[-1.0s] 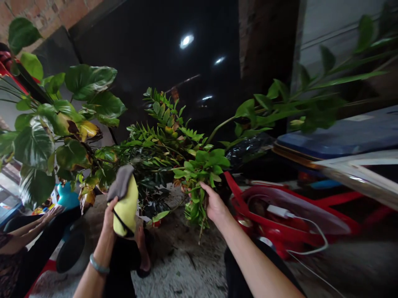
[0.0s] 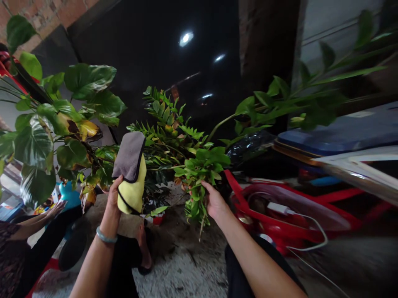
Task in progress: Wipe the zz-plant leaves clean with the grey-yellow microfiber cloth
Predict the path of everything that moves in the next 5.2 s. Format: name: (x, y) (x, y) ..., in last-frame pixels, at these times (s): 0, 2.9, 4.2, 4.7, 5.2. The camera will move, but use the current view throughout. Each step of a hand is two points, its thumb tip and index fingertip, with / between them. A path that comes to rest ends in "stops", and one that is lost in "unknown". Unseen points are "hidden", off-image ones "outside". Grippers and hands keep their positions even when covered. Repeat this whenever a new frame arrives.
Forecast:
grey-yellow microfiber cloth: (131, 172) (150, 170) (169, 216) (184, 201) (158, 187)
left hand: (125, 177)/(129, 176) (145, 173)/(148, 172) (167, 205)/(166, 204) (176, 195)/(176, 193) (157, 182)/(154, 183)

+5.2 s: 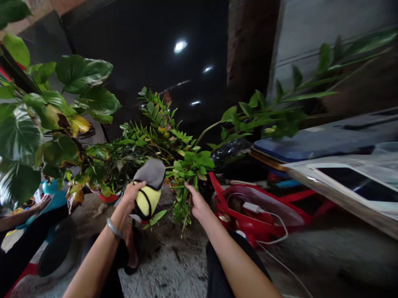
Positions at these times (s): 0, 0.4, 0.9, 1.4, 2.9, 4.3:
grey-yellow microfiber cloth: (149, 187) (139, 183) (138, 227) (128, 201) (141, 218) (150, 215)
left hand: (148, 182)/(145, 182) (133, 181)/(135, 180) (136, 217)/(137, 216) (121, 196)/(124, 192) (136, 203)/(142, 203) (152, 235)/(151, 231)
right hand: (182, 183)/(181, 185) (182, 184)/(182, 186) (184, 184)/(180, 185) (180, 187)/(181, 192) (182, 195)/(183, 198) (146, 229)/(158, 214)

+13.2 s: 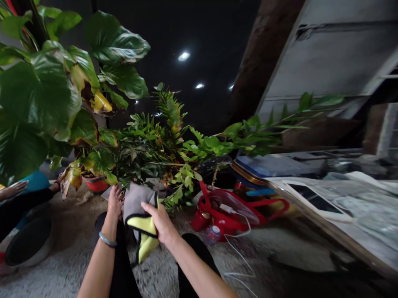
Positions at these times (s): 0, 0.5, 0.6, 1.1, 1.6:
grey-yellow microfiber cloth: (142, 219) (147, 230) (151, 223) (164, 235) (176, 246)
left hand: (114, 187)/(118, 185) (129, 186)/(133, 189) (130, 189)/(134, 191) (165, 233)/(161, 223) (179, 265)/(169, 232)
right hand: (141, 203)/(143, 204) (148, 212)/(149, 214) (152, 219)/(152, 214) (167, 228)/(162, 221) (185, 245)/(179, 233)

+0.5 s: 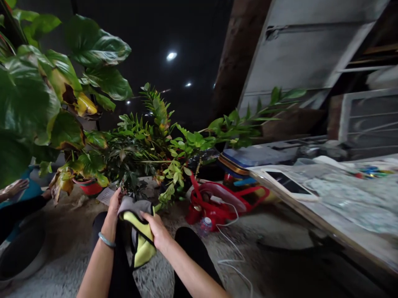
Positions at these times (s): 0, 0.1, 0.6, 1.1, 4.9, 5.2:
grey-yellow microfiber cloth: (138, 228) (142, 221) (154, 231) (164, 239) (141, 205) (140, 167)
left hand: (121, 187)/(125, 189) (122, 189)/(126, 192) (153, 229)/(151, 220) (166, 257)/(158, 227) (138, 206)/(133, 195) (143, 175)/(135, 167)
right hand: (139, 211)/(140, 213) (142, 216)/(143, 212) (156, 224)/(152, 218) (172, 238)/(166, 227) (168, 192)/(166, 189) (167, 192)/(164, 189)

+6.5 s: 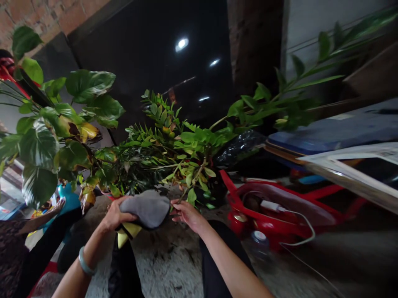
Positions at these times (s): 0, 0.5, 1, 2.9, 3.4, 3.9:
grey-yellow microfiber cloth: (144, 212) (149, 220) (136, 230) (141, 166) (127, 183) (126, 184)
left hand: (136, 212)/(135, 196) (142, 224)/(141, 206) (126, 230)/(126, 213) (141, 176)/(135, 168) (125, 191)/(120, 181) (123, 194)/(118, 181)

